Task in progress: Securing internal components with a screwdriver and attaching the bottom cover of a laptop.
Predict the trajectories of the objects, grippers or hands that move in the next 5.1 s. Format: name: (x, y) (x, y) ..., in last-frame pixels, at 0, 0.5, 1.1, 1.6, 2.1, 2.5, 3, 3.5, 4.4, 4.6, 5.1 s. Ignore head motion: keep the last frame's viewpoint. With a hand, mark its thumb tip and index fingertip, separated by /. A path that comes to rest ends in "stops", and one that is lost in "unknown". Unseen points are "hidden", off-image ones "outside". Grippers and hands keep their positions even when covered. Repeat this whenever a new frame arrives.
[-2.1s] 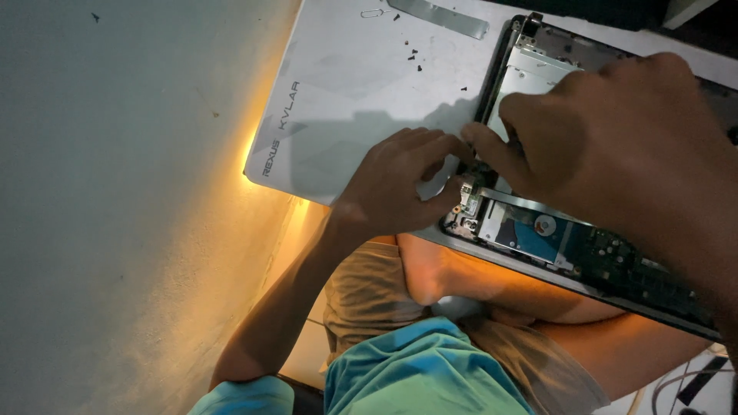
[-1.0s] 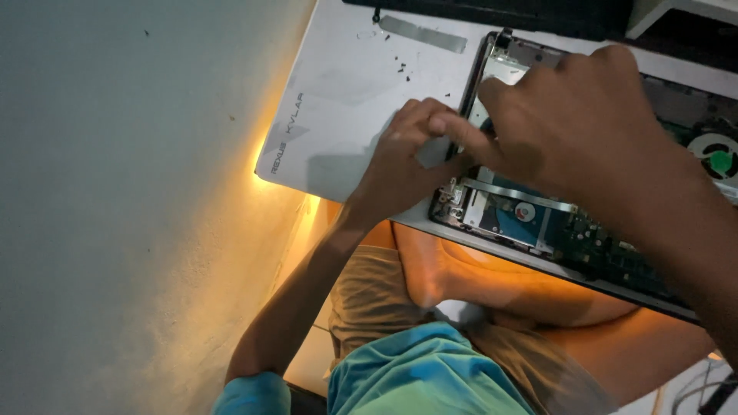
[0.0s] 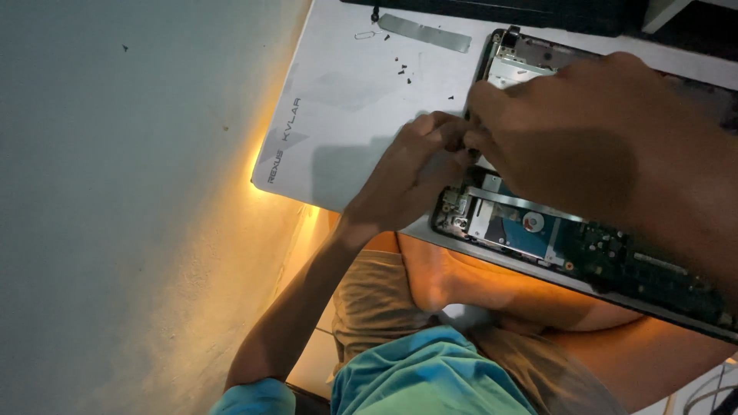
blue and black screwdriver: (498, 125) (532, 108) (569, 90) (557, 99) (543, 107) (543, 109) (534, 125) (531, 129) hidden hidden hidden
tiny black screw: hidden hidden hidden hidden hidden (435, 103) (456, 124) (461, 130) hidden hidden hidden
left hand: (464, 164)/(479, 139) (446, 156)/(461, 154) (385, 68)/(394, 62) (400, 71)/(405, 61) (436, 115)/(429, 118) (429, 102)/(427, 103) (442, 131)/(449, 125) (448, 132)/(453, 128) (440, 209)/(444, 201) (445, 206)/(449, 199) (444, 210)/(451, 199)
right hand: (493, 135)/(519, 121) (482, 145)/(539, 144) (567, 82)/(587, 76) (568, 92)/(583, 95) (544, 108)/(552, 98) (546, 106)/(559, 99) (529, 128)/(538, 119) (522, 139)/(528, 116) (503, 207)/(500, 192) (514, 214)/(504, 195) (479, 186)/(515, 198)

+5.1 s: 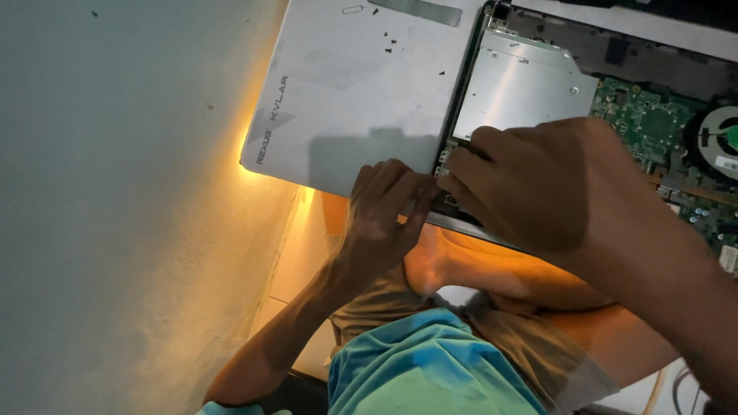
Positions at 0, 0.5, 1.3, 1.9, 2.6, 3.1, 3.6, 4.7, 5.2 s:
left hand: (431, 198)/(437, 185) (441, 191)/(438, 161) (436, 195)/(447, 180) (441, 198)/(449, 170) (438, 194)/(455, 159) (440, 209)/(458, 176) (439, 197)/(450, 165) (423, 199)/(443, 170) (427, 193)/(442, 159)
right hand: (461, 170)/(497, 181) (412, 157)/(484, 151) (433, 181)/(451, 143) (413, 178)/(460, 154) (456, 171)/(471, 153) (444, 157)/(501, 161) (467, 177)/(491, 159) (461, 179)/(476, 172) (465, 177)/(462, 169)

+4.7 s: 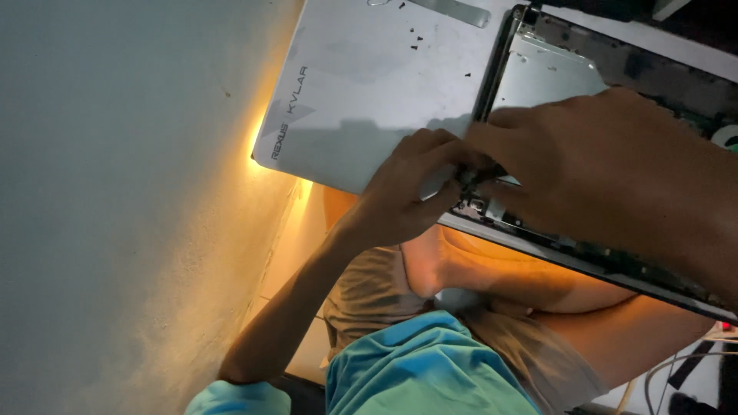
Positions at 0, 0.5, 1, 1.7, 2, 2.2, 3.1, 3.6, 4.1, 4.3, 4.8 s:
blue and black screwdriver: (489, 172) (489, 160) outside outside outside outside outside hidden hidden hidden hidden
black laptop bottom cover: (600, 7) (600, 7) (600, 7) (600, 7) (600, 7) (600, 7) (600, 7) (600, 7) outside outside outside
left hand: (450, 194)/(476, 165) (453, 188)/(474, 153) (594, 270)/(599, 202) (578, 261)/(605, 178) (432, 43)/(435, 18) (414, 18)/outside (498, 57)/(486, 58) outside outside outside outside
right hand: (499, 176)/(513, 169) (500, 174)/(495, 165) outside outside unknown

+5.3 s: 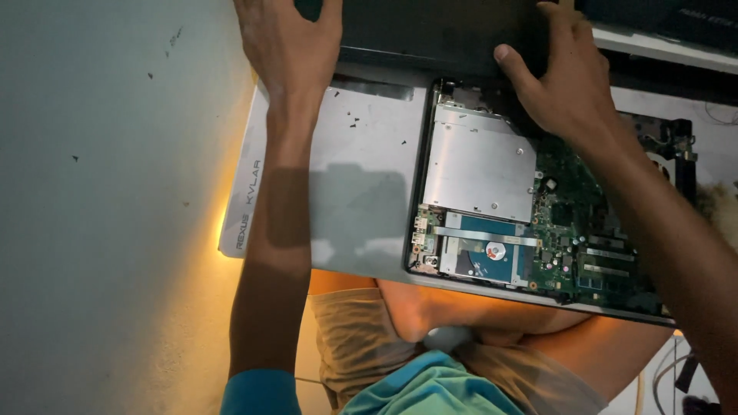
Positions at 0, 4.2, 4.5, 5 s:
black laptop bottom cover: (432, 25) (604, 239) (579, 225) (566, 215)
left hand: outside (478, 272)/(468, 252) (446, 266)/(439, 249) (436, 257)/(430, 239)
right hand: (507, 55)/(547, 3) (681, 346)/(729, 301) (656, 346)/(707, 298) (639, 346)/(684, 298)

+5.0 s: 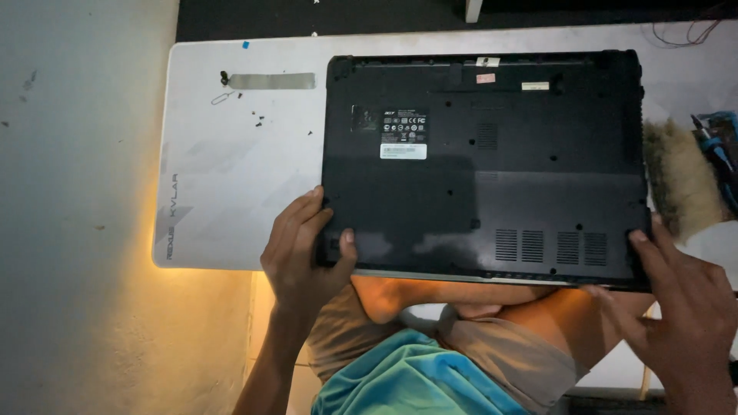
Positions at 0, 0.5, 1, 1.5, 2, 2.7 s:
black laptop bottom cover: (484, 165) (483, 145) (474, 139) (473, 143) (470, 151) (470, 122)
left hand: (346, 231)/(327, 215) (471, 207)/(453, 110) (481, 212)/(487, 110) (429, 200)/(429, 139) (413, 224)/(406, 165) (431, 221)/(441, 169)
right hand: (605, 292)/(644, 235) (541, 207)/(557, 130) (486, 181)/(501, 103) (498, 182)/(512, 116) (517, 167)/(528, 114) (543, 222)/(569, 186)

